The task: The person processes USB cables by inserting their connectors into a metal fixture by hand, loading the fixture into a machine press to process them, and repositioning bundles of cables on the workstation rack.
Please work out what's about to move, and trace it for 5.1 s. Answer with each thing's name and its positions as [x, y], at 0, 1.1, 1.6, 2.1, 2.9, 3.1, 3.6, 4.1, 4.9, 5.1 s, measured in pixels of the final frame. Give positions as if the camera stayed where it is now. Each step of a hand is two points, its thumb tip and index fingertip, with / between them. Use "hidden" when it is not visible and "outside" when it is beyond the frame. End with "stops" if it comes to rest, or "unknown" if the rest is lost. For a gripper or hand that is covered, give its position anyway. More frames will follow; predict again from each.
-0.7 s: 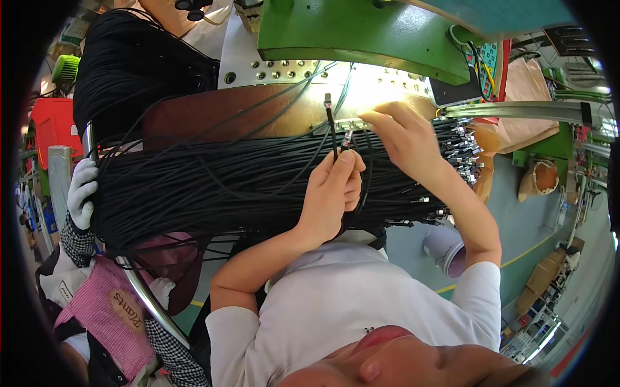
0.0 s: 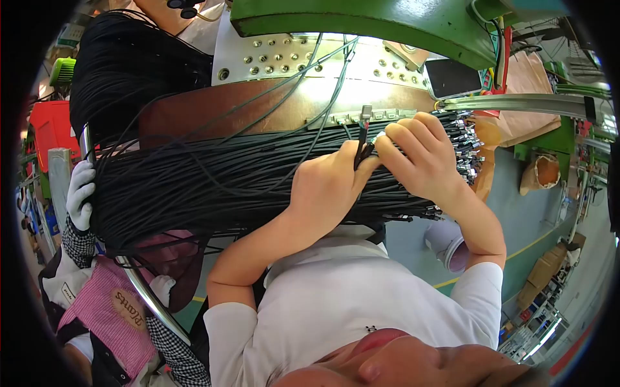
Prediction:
small bunch of black USB cables: [362, 150] [362, 137] [381, 147] [383, 158] [383, 158] [383, 158] [360, 121] [328, 89] [329, 101] [329, 101]
small bunch of black USB cables: [308, 75] [308, 75] [308, 75] [340, 73] [248, 285] hidden hidden hidden hidden hidden
slotted metal fixture bar: [358, 117] [358, 117] [358, 117] [358, 117] [337, 104] [332, 101] [319, 94] hidden hidden hidden
slotted metal fixture bar: hidden [336, 32] [336, 32] [336, 47] [335, 71] [335, 76] stops
left hand: [368, 161]/[352, 168] [361, 140]/[381, 144] [402, 200]/[393, 205] [325, 28]/[331, 37] [324, 186]/[328, 233] unknown
right hand: [386, 146]/[384, 141] [393, 120]/[389, 107] [402, 119]/[400, 110] [408, 102]/[398, 94] [356, 45]/[356, 46] [349, 68]/[349, 57] [369, 99]/[362, 90] [370, 7]/outside [375, 27]/[382, 15] [379, 32]/[388, 23]

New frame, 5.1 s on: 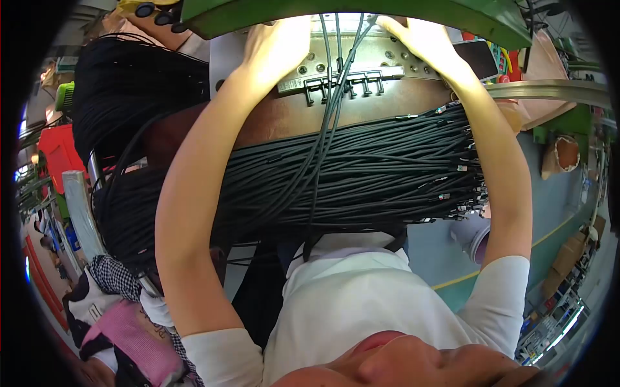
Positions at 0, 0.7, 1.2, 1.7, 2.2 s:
left hand: [304, 41]/[288, 24] [288, 231]/[278, 220] [295, 213]/[289, 199] [296, 203]/[286, 189] [430, 284]/[457, 231]
right hand: [387, 25]/[395, 15] [528, 176]/[532, 166] [413, 191]/[412, 176] [413, 163]/[411, 148] [404, 109]/[398, 83]

